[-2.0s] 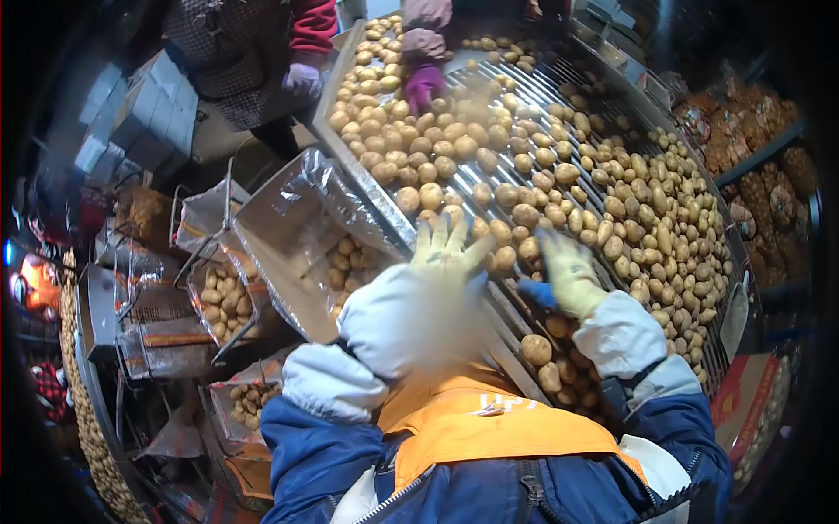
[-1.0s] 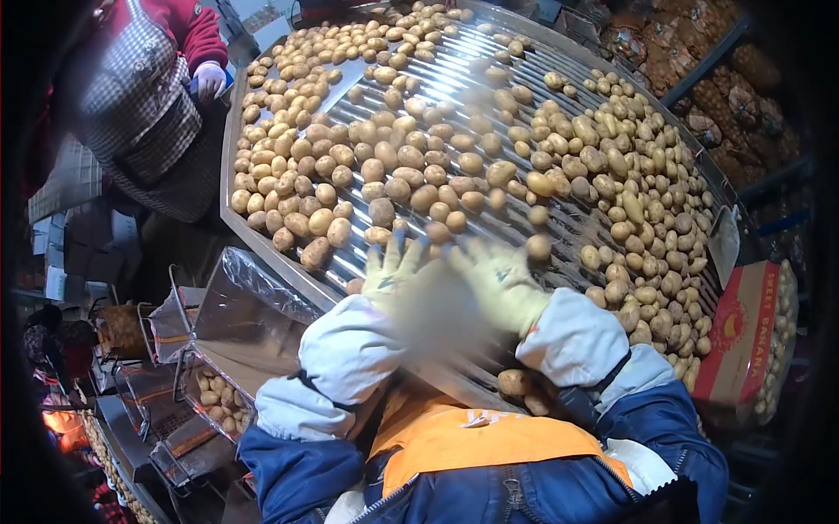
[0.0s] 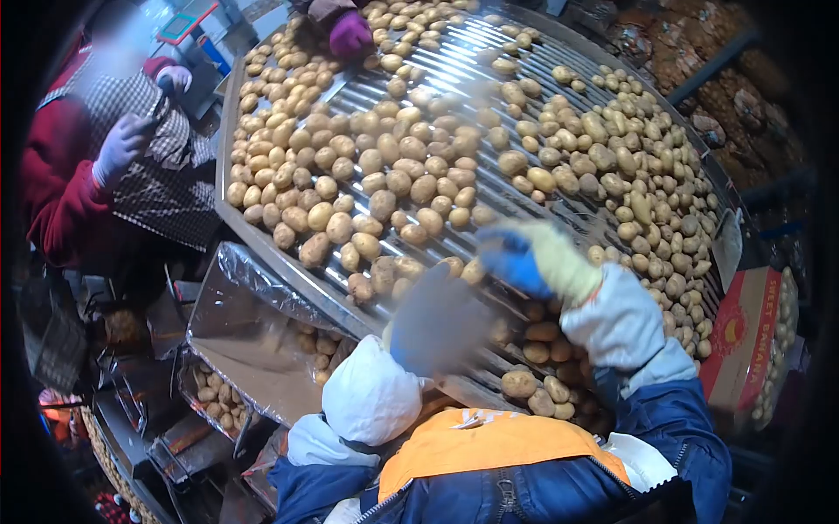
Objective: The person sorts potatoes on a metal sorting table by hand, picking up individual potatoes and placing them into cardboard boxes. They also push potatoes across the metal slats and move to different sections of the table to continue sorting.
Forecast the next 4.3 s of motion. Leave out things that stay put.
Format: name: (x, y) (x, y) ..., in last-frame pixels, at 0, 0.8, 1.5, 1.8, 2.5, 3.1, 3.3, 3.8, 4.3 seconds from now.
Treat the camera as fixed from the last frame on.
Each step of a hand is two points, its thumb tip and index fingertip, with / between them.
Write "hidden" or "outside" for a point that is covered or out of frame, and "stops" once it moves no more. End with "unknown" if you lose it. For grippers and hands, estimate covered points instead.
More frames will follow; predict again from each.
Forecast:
small yellow potato: hidden hidden hidden hidden (479, 207) (478, 222) (473, 216) (463, 224) (419, 309)
left hand: (445, 299)/(460, 272) (428, 279)/(456, 281) (457, 289)/(477, 279) (438, 280)/(464, 271) (457, 306)/(471, 286) (463, 302)/(481, 292) (454, 302)/(477, 291) (394, 268)/(439, 255) (396, 265)/(444, 265)
right hand: (487, 259)/(483, 231) (538, 201)/(542, 191) (512, 185)/(508, 164) (503, 209)/(504, 191) (492, 264)/(487, 220) (483, 238)/(478, 215) (477, 230)/(468, 204) (454, 245)/(453, 221) (437, 317)/(410, 283)

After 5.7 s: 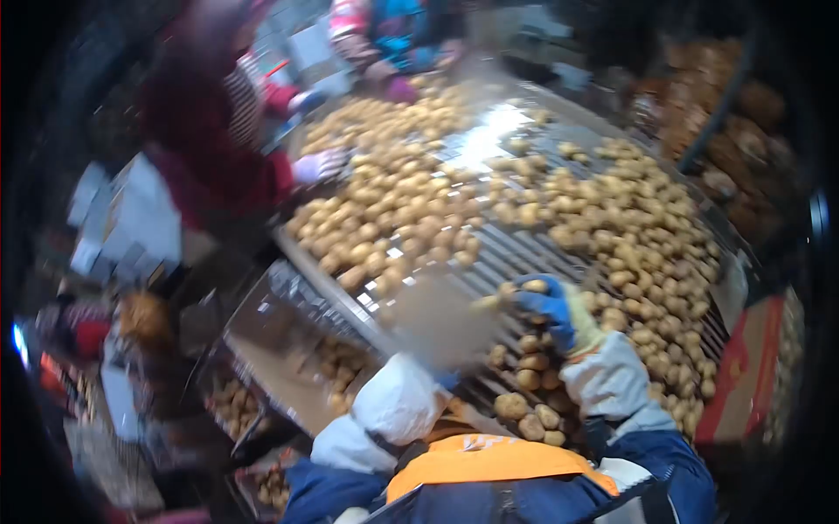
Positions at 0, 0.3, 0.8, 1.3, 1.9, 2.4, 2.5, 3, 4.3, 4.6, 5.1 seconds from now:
handful of small potatoes: hidden (400, 356) (223, 414) (265, 503) (270, 429) (341, 376) (354, 369) (319, 377) hidden hidden hidden
small round potato: (534, 287) (508, 305) (424, 311) (381, 304) (264, 390) (374, 348) (389, 344) (389, 339) hidden hidden hidden
left hand: (460, 313)/(476, 310) (374, 313)/(399, 322) (203, 406)/(209, 401) (241, 499)/(248, 490) (248, 423)/(261, 410) (310, 358)/(341, 351) (322, 354)/(354, 345) (288, 361)/(309, 358) (265, 365)/(291, 371) (336, 386)/(358, 417) (472, 404)/(482, 376)
right hand: (518, 298)/(514, 290) (500, 311)/(493, 303) (418, 319)/(414, 310) (375, 312)/(374, 299) (264, 409)/(262, 392) (377, 331)/(360, 318) (399, 328)/(379, 315) (392, 327)/(380, 319) (466, 312)/(463, 305) (527, 317)/(523, 294) (557, 398)/(556, 350)

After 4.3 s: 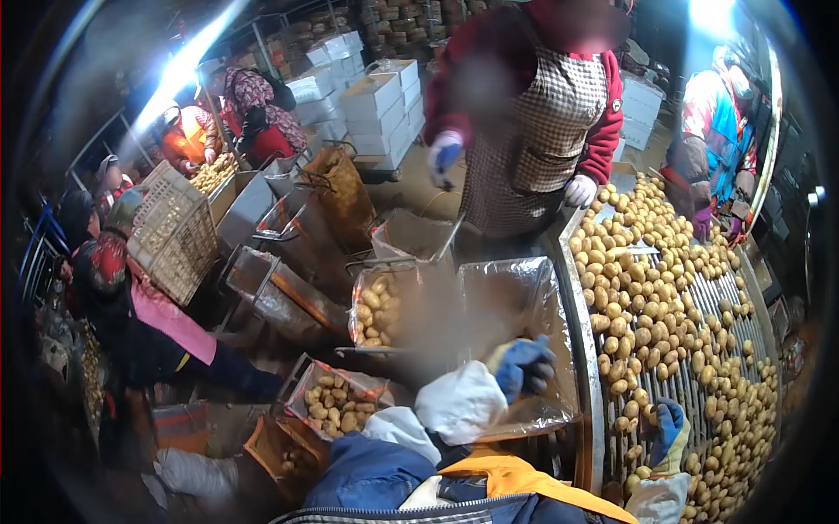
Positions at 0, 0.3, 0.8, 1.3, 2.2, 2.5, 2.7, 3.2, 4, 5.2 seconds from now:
left hand: (538, 334)/(548, 355) (588, 394)/(572, 427) (603, 472)/(623, 458) (619, 404)/(626, 389) (637, 412)/(640, 397) (640, 412)/(641, 395) (641, 414)/(641, 397) (655, 430)/(664, 408) (635, 371)/(647, 354) (635, 359)/(647, 369)
right hand: (663, 407)/(661, 401) (667, 440)/(677, 424) (634, 509)/(663, 475) (625, 443)/(636, 414) (695, 418)/(709, 400) (699, 432)/(720, 421) (667, 426)/(680, 416) (674, 494)/(700, 478) (677, 444)/(688, 430) (665, 410)/(670, 396)

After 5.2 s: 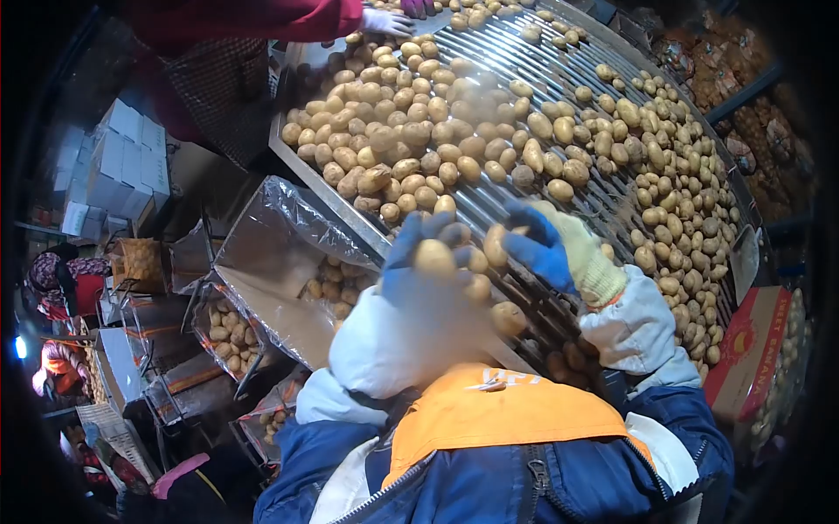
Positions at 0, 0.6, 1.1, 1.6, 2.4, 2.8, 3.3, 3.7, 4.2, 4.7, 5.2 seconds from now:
left hand: (402, 221)/(440, 211) (464, 264)/(477, 254) (485, 230)/(500, 240) (451, 238)/(475, 240) (449, 252)/(448, 218) (491, 243)/(490, 204) (498, 227)/(501, 206) (501, 239)/(504, 221) (504, 241)/(505, 233) (476, 205)/(496, 204) (461, 205)/(468, 229)
right hand: (507, 249)/(508, 215) (493, 303)/(500, 247) (551, 192)/(563, 172) (507, 210)/(503, 187) (532, 155)/(546, 126) (609, 202)/(615, 181) (567, 157)/(573, 140) (576, 169)/(581, 158) (585, 170)/(587, 157) (519, 183)/(512, 165) (513, 173)/(514, 145)

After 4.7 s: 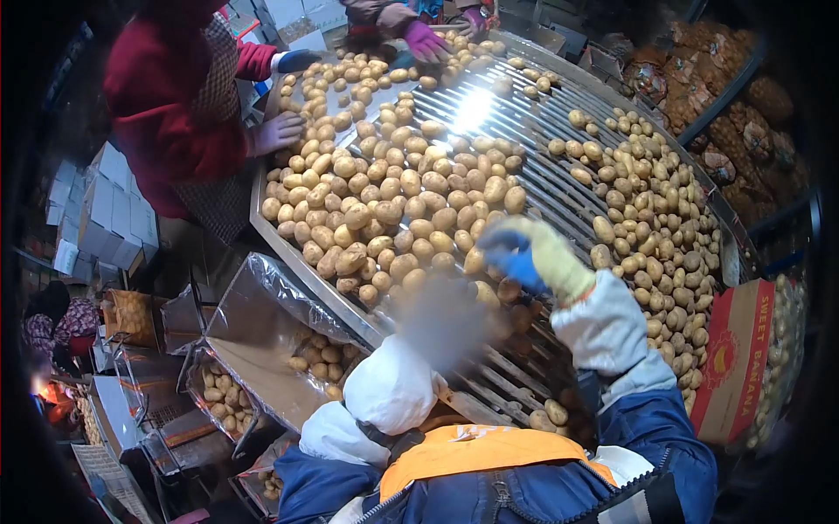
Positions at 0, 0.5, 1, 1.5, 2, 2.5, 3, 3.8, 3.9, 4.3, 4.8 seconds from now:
brownish potato: hidden (478, 257) (485, 305) (391, 387) (267, 380) (199, 367) hidden hidden hidden hidden hidden
golden potato: hidden hidden hidden (419, 385) (539, 367) (475, 362) (389, 360) hidden hidden hidden hidden
left hand: (448, 288)/(469, 283) (435, 286)/(443, 308) (421, 304)/(451, 299) (370, 348)/(398, 337) (454, 311)/(468, 319) (175, 369)/(184, 358) (325, 334)/(365, 331) (246, 484)/(263, 477) (245, 483)/(254, 478) (394, 405)/(384, 379) (448, 312)/(464, 283)
right hand: (489, 263)/(482, 244) (486, 245)/(487, 215) (477, 333)/(457, 283) (403, 415)/(386, 355) (517, 339)/(515, 307) (467, 330)/(439, 327) (433, 338)/(393, 319) (455, 361)/(437, 348) (461, 357)/(447, 341) (611, 357)/(639, 319) (487, 342)/(500, 296)

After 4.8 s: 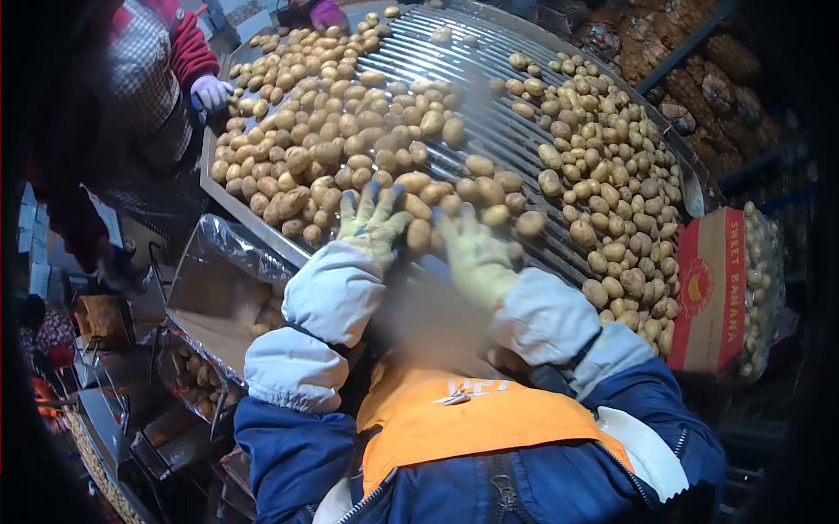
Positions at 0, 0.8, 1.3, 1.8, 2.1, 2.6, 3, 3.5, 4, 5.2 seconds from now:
few small potatoes: hidden hidden hidden hidden hidden hidden hidden (408, 264) (407, 251) (411, 237)
left hand: (394, 244)/(408, 213) (457, 275)/(464, 237) (407, 277)/(406, 263) (409, 271)/(407, 255) (394, 223)/(419, 228) (406, 229)/(431, 236) (405, 228)/(431, 225) (399, 225)/(421, 219) (395, 219)/(424, 220) (401, 210)/(425, 209)
right hand: (437, 267)/(444, 219) (468, 190)/(476, 162) (564, 235)/(575, 216) (428, 207)/(428, 204) (440, 223)/(440, 207) (493, 152)/(482, 124) (492, 171)/(497, 163) (417, 153)/(423, 120) (429, 95)/(426, 94) (413, 143)/(419, 137)

